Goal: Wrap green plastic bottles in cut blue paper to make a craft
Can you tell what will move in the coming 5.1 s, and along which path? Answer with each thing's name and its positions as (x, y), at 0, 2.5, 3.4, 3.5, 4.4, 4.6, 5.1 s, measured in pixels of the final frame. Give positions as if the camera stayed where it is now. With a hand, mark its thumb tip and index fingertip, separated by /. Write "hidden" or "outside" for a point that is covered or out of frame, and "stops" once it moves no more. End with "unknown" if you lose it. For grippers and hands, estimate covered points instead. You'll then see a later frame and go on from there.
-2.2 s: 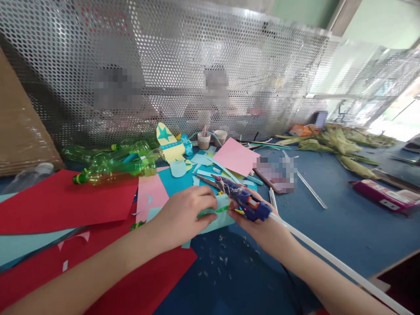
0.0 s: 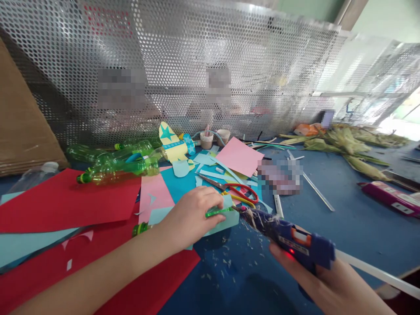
dark blue hot glue gun: (295, 241) (296, 235) (323, 211) (329, 212) (323, 214) (314, 216) (314, 216)
green plastic bottle: (210, 213) (212, 214) (197, 199) (196, 199) (197, 201) stops
light blue paper sheet: (220, 222) (198, 238) (199, 217) (199, 216) (202, 217) stops
white marker with green cap: (278, 206) (278, 206) (278, 206) (278, 206) (278, 206) (278, 206) (271, 196)
left hand: (222, 217)/(220, 214) (218, 233)/(222, 205) (208, 204)/(215, 197) (208, 203)/(214, 196) (209, 206)/(217, 200) stops
right hand: (275, 251)/(271, 228) (274, 243)/(270, 223) (304, 212)/(304, 224) (315, 210)/(319, 225) (310, 212)/(346, 226) (297, 213)/(296, 210) (277, 213)/(262, 210)

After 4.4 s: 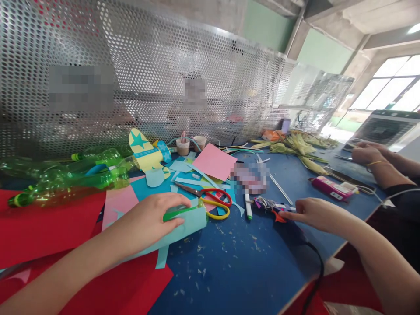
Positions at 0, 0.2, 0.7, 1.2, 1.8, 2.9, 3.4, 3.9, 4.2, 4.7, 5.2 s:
dark blue hot glue gun: (283, 211) (276, 215) stops
green plastic bottle: (171, 214) (171, 214) (173, 213) (173, 214) (175, 219) (166, 230) (163, 228) (167, 228) (169, 224) (171, 224) (172, 218)
light blue paper sheet: (176, 231) (176, 231) (176, 233) (177, 232) (178, 235) (169, 238) (166, 238) (166, 239) (165, 238) (170, 242) (170, 237)
white marker with green cap: (248, 206) (248, 206) (242, 200) (230, 205) stops
left hand: (183, 217)/(192, 210) (183, 218)/(191, 210) (182, 218)/(191, 210) (184, 218)/(192, 210) (179, 231)/(180, 224) (156, 233)/(151, 236) (148, 239)/(143, 233) (148, 244)/(142, 234) (138, 261)/(148, 213) (131, 240)/(148, 210) (132, 224)/(143, 203)
right hand: (276, 211)/(302, 219) (265, 213)/(264, 210) (249, 215)/(237, 214) (254, 198)/(241, 193) (191, 231)/(190, 212) (185, 231)/(183, 225) (187, 223)/(186, 226) (189, 220)/(193, 225) (190, 221)/(193, 223) (194, 245)/(182, 209) (193, 242)/(187, 199)

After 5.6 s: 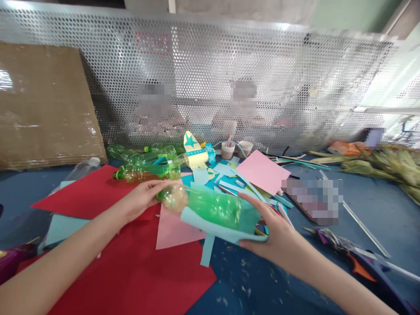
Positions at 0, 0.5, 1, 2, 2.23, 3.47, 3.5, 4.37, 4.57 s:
green plastic bottle: (205, 207) (208, 216) (199, 291) (207, 277) (228, 279) (232, 286) stops
light blue paper sheet: (222, 230) (249, 183) (232, 159) (232, 169) (232, 170) (203, 186) (203, 187) (227, 169) (223, 168)
left hand: (173, 183)/(172, 187) (179, 191)/(178, 196) (198, 227)/(197, 237) (197, 221)/(196, 231) (201, 223)/(201, 233) (207, 184)/(205, 179) (206, 185)/(205, 180) (204, 201)/(205, 199) (208, 199)/(208, 190)
right hand: (245, 235)/(238, 194) (263, 193)/(260, 181) (245, 172)/(233, 164) (236, 167)/(238, 163) (238, 167)/(240, 164) (213, 179)/(209, 178) (213, 181)/(209, 178) (232, 158)/(233, 154) (220, 175)/(220, 166)

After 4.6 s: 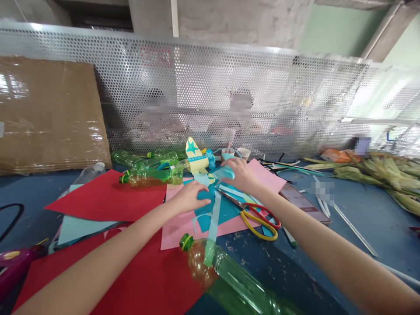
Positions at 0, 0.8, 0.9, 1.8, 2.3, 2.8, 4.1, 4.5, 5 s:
green plastic bottle: (233, 283) (233, 283) (233, 283) (233, 283) (233, 283) (233, 283) (174, 203) (170, 214) (170, 214)
light blue paper sheet: (224, 172) (227, 169) (228, 171) (239, 167) stops
turquoise paper sheet: (220, 210) (220, 210) (220, 210) (215, 186) (228, 150) (219, 199) (241, 224) (243, 246) (251, 232)
left hand: (209, 203)/(210, 194) (201, 193)/(201, 190) (203, 195)/(199, 193) (186, 174)/(195, 171) (193, 164)/(185, 152) (180, 156)/(185, 154) (164, 219)/(155, 197) (208, 303)/(208, 235) (216, 262)/(217, 246)
right hand: (220, 180)/(220, 171) (225, 160)/(227, 154) (224, 162)/(226, 156) (225, 195)/(225, 202) (253, 133)/(252, 130) (262, 222)/(237, 222) (294, 258)/(280, 253) (296, 307)/(287, 299) (294, 276)/(305, 266)

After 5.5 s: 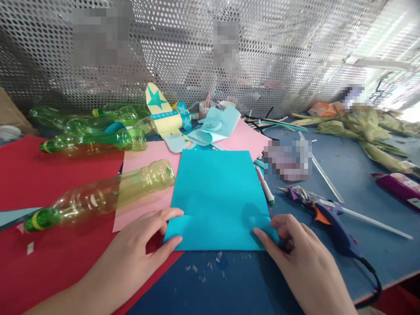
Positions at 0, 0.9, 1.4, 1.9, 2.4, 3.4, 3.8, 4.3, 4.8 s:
left hand: (179, 233)/(182, 215) (183, 230)/(184, 227) (179, 227)/(183, 237) (176, 226)/(184, 234) (174, 236)/(176, 210) (175, 242)/(156, 255) (175, 241)/(153, 255) (174, 240)/(169, 231) (166, 267)/(204, 260)
right hand: (257, 231)/(271, 231) (258, 227)/(271, 232) (268, 231)/(272, 233) (268, 230)/(271, 234) (270, 239)/(273, 229) (265, 249)/(281, 256) (268, 248)/(278, 252) (267, 246)/(279, 247) (277, 251)/(268, 240)

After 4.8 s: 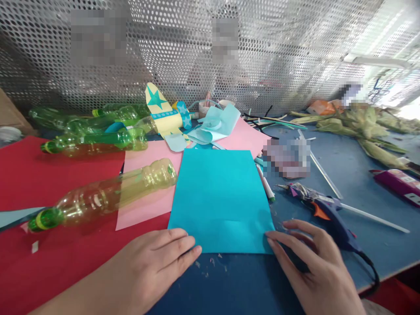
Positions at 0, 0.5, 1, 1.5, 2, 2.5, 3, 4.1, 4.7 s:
turquoise paper sheet: (220, 200) (221, 200) (221, 200) (221, 200) (221, 200) (220, 203) (226, 199) (152, 138) (142, 108)
red and yellow scissors: hidden hidden hidden hidden hidden hidden hidden (225, 179) (207, 209)
left hand: (169, 264)/(207, 256) (182, 276)/(204, 256) (186, 281)/(205, 252) (185, 281)/(204, 253) unknown
right hand: (278, 247)/(269, 236) (217, 274)/(204, 252) (260, 271)/(243, 249) (320, 269)/(303, 251) (273, 273)/(258, 255) (280, 251)/(277, 217) (276, 235)/(280, 216) (226, 188)/(233, 185) (233, 202)/(197, 242)

